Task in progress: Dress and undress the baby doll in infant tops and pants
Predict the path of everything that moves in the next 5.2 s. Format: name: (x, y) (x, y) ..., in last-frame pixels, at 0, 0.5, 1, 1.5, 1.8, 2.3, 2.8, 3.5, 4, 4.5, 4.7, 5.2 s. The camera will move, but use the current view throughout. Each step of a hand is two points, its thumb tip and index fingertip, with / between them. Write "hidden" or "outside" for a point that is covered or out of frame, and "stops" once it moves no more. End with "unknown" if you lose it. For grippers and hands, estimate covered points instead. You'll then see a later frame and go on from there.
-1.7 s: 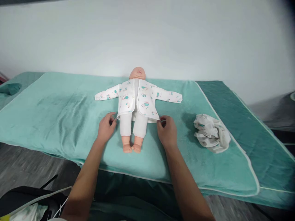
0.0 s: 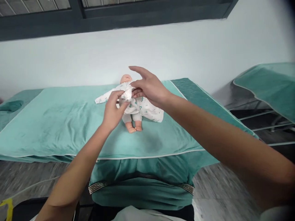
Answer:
white printed baby pants: (141, 106) (123, 101) (118, 107) (119, 116) (123, 108) (121, 112) (118, 115) (134, 125) (136, 132) (135, 124) (135, 121) (139, 111)
left hand: (130, 101)/(127, 94) (118, 71)/(113, 78) (113, 71)/(115, 84) (122, 99)/(121, 99) (116, 98)/(117, 96) (116, 94)/(119, 92) (123, 95)/(123, 95) (138, 113)/(138, 111) (142, 124)/(143, 124) (138, 124)/(141, 121) (137, 117)/(138, 115) (138, 105)/(137, 103)
right hand: (131, 85)/(129, 74) (118, 77)/(127, 75) (122, 67)/(127, 81) (118, 105)/(122, 104) (126, 76)/(126, 86) (130, 67)/(123, 77) (122, 103)/(120, 102) (135, 122)/(133, 120) (140, 126)/(139, 124) (143, 114)/(144, 117) (144, 111)/(146, 114) (146, 108)/(148, 107)

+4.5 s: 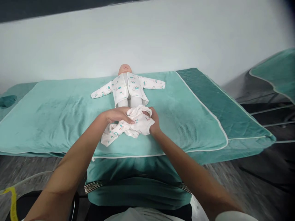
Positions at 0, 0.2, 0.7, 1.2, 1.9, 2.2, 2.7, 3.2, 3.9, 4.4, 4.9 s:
white printed baby pants: (132, 124) (132, 120) (137, 109) (131, 104) (130, 104) (126, 105) (125, 111) (127, 107) (125, 111) (129, 110) (131, 109)
left hand: (135, 124)/(139, 120) (135, 115)/(136, 112) (136, 101)/(135, 99) (130, 91)/(130, 93) (129, 91)/(124, 94) (124, 87)/(122, 93) (125, 94)/(121, 100) (125, 88)/(125, 96) (124, 94)/(122, 95) (125, 92)/(126, 96) (130, 104)/(128, 105)
right hand: (142, 112)/(143, 114) (143, 108)/(145, 111) (146, 104)/(149, 103) (140, 94)/(139, 91) (134, 94)/(137, 93) (130, 106)/(128, 105) (129, 109)/(134, 111) (127, 100)/(126, 100) (128, 110)/(125, 107) (126, 103)/(122, 98) (128, 100)/(128, 97)

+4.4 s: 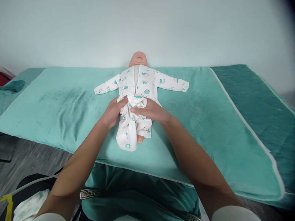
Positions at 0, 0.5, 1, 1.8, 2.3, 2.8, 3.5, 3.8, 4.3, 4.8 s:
white printed baby pants: (133, 121) (136, 120) (137, 131) (136, 139) (137, 137) (132, 131) (131, 131) (133, 131) (130, 131) (128, 121)
left hand: (131, 96)/(132, 99) (135, 114)/(133, 113) (131, 121)/(131, 122) (122, 141)/(121, 143) (123, 142)/(121, 142) (117, 127)/(115, 125) (117, 125)/(113, 121) (120, 132)/(118, 126) (116, 127)/(115, 123) (116, 108)/(115, 105)
right hand: (130, 112)/(126, 101) (133, 107)/(135, 102) (130, 119)/(131, 119) (135, 124)/(134, 124) (135, 122)/(131, 122) (130, 124)/(133, 122) (130, 122)/(132, 120) (132, 121)/(135, 120) (131, 125)/(136, 123) (132, 112)/(129, 112)

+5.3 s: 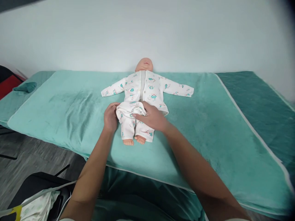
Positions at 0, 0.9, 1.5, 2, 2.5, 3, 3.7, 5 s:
white printed baby pants: (134, 121) (138, 123) (138, 123) (138, 127) (139, 121) (141, 113) stops
white printed baby top: (144, 88) (141, 85) (141, 89) (142, 81) stops
left hand: (116, 107)/(119, 106) (124, 95)/(125, 99) (111, 105)/(110, 99) (128, 117)/(128, 114) (128, 104)/(124, 105) (130, 85)/(125, 88) (127, 91)/(128, 95) (130, 98)/(126, 97)
right hand: (135, 114)/(136, 110) (149, 98)/(151, 102) (175, 102)/(178, 102) (151, 124)/(154, 120) (155, 106)/(159, 107) (155, 86)/(160, 88) (153, 100)/(157, 98) (151, 94)/(154, 92)

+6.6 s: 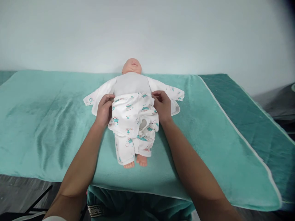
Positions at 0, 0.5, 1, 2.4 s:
white printed baby pants: (134, 124) (133, 127) (132, 120) (133, 115)
left hand: (115, 102)/(114, 98) (123, 103)/(118, 103) (118, 85)/(112, 87) (116, 90)/(119, 80)
right hand: (150, 96)/(152, 95) (142, 103)/(147, 101) (137, 83)/(142, 85) (142, 85)/(136, 80)

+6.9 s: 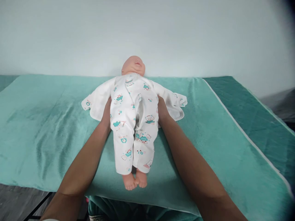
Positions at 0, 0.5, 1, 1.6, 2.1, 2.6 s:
right hand: (145, 98)/(146, 100) (142, 101)/(140, 97) (144, 100)/(144, 101) (149, 97)/(149, 97) (152, 91)/(151, 90) (143, 87)/(144, 88)

